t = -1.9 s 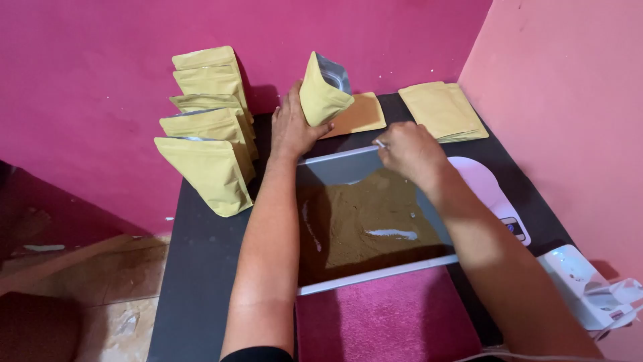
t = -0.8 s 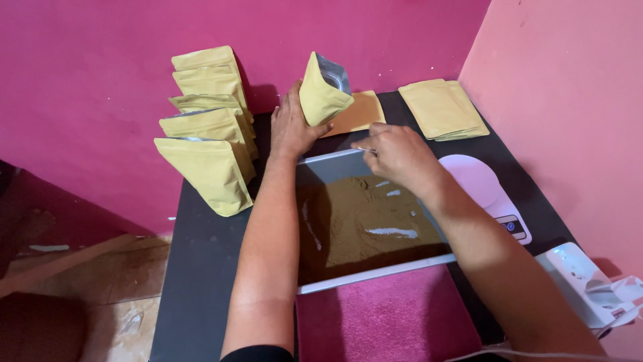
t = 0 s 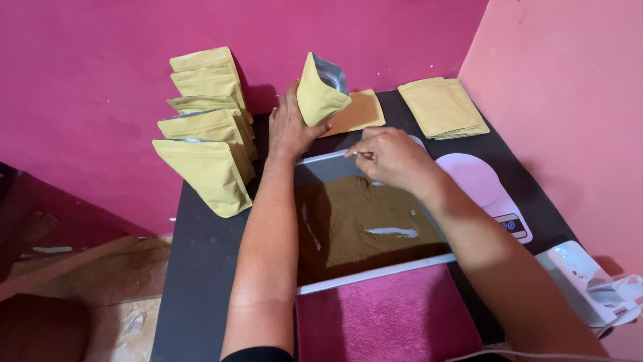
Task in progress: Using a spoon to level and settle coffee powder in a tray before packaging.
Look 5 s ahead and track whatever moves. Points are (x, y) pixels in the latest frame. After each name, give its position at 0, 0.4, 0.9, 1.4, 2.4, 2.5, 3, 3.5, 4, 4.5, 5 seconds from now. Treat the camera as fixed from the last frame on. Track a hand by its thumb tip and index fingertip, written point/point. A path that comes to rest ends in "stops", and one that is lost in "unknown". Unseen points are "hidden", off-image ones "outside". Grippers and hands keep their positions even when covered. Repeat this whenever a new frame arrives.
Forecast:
white plastic spoon: (362, 156) (367, 164) (375, 154) (370, 171) (372, 151) (379, 152) (365, 173) (312, 183) (309, 190) (332, 171) (337, 181)
right hand: (358, 160)/(353, 159) (359, 160)/(355, 158) (371, 158)/(374, 158) (364, 162)/(362, 166) (368, 155)/(374, 158) (379, 157)/(384, 160) (361, 164)/(357, 166) (327, 183)/(315, 182) (326, 187)/(325, 191) (352, 167)/(349, 166) (353, 174)/(350, 175)

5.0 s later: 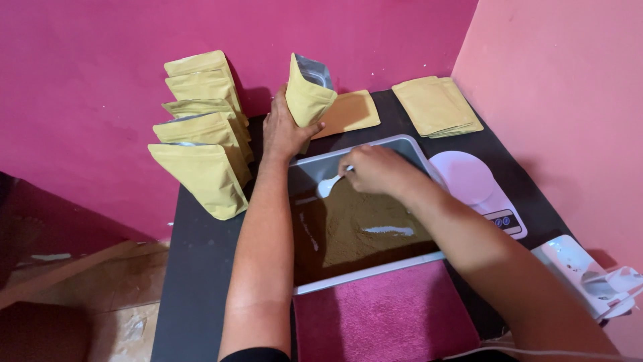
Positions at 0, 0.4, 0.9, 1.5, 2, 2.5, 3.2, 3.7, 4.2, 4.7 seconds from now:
white plastic spoon: (333, 181) (308, 189) (329, 178) (312, 189) (326, 186) (333, 182) (359, 170) (365, 157) (359, 143) (347, 152)
right hand: (349, 174)/(346, 175) (334, 189)/(325, 194) (335, 179)/(346, 176) (331, 183)/(328, 183) (336, 183)/(343, 180) (344, 177)/(347, 176) (378, 158)/(376, 164) (366, 146)/(362, 138) (357, 150)/(358, 148) (343, 154)/(348, 159)

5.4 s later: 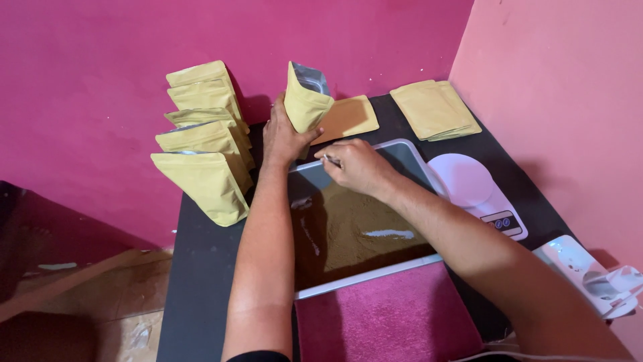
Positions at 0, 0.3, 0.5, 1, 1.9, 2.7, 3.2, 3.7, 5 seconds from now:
white plastic spoon: (331, 160) (321, 164) (314, 166) (345, 164) (350, 171) (353, 170) (357, 168) (375, 228) (343, 179)
right hand: (326, 163)/(318, 158) (313, 168)/(307, 164) (308, 169)/(304, 169) (356, 143)/(363, 145) (372, 146)/(375, 139) (370, 140)/(370, 131) (357, 142)/(352, 138) (346, 216)/(342, 208) (337, 175)/(329, 172)

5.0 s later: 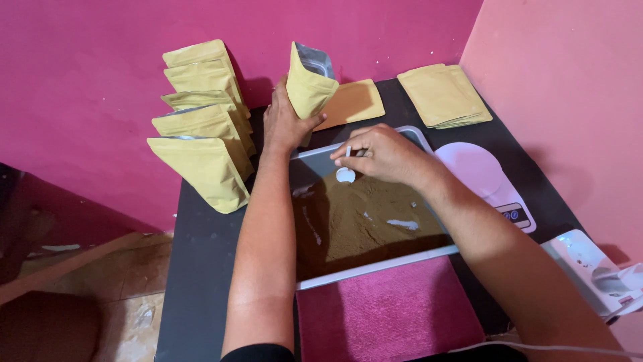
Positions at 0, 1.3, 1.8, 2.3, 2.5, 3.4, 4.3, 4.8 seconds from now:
white plastic spoon: (347, 167) (354, 182) (359, 214) (360, 161) (361, 155) (368, 215) (392, 152) (370, 201)
right hand: (341, 163)/(332, 159) (346, 167)/(338, 166) (355, 219)/(353, 216) (354, 151)/(352, 147) (368, 134)/(365, 129) (370, 211)/(360, 212) (396, 131)/(378, 135) (362, 183)/(353, 192)

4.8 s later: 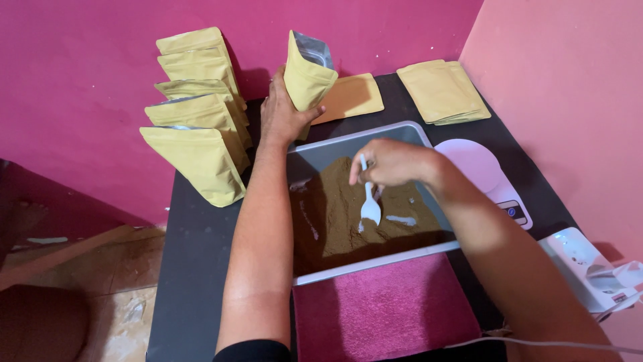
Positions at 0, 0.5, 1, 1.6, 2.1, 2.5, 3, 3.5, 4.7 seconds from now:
white plastic spoon: (369, 196) (358, 218) (322, 200) (335, 196) (311, 170) (313, 183) (359, 207) (385, 146) (368, 201)
right hand: (361, 177)/(352, 187) (355, 218)/(340, 214) (323, 196)/(311, 197) (330, 187)/(324, 190) (313, 171)/(305, 171) (314, 181)/(307, 187) (353, 200)/(350, 199) (383, 146)/(381, 147) (372, 190)/(364, 192)

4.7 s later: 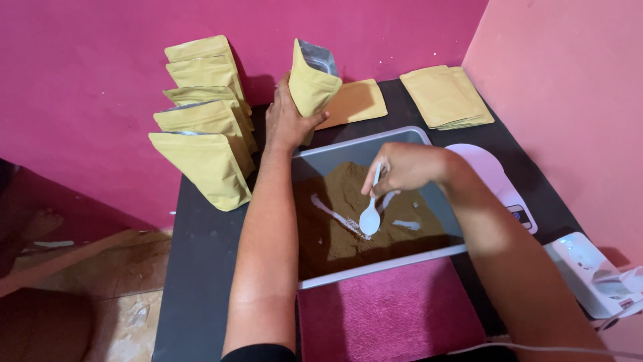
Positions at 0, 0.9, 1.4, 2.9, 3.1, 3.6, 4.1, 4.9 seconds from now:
white plastic spoon: (372, 206) (366, 212) (318, 182) (360, 175) (360, 178) (366, 194) (358, 178) (363, 175)
right hand: (376, 194)/(368, 197) (363, 202)/(356, 204) (325, 182)/(316, 186) (388, 162)/(387, 175) (390, 164)/(386, 180) (390, 178)/(388, 196) (369, 169)/(378, 175) (373, 164)/(388, 173)

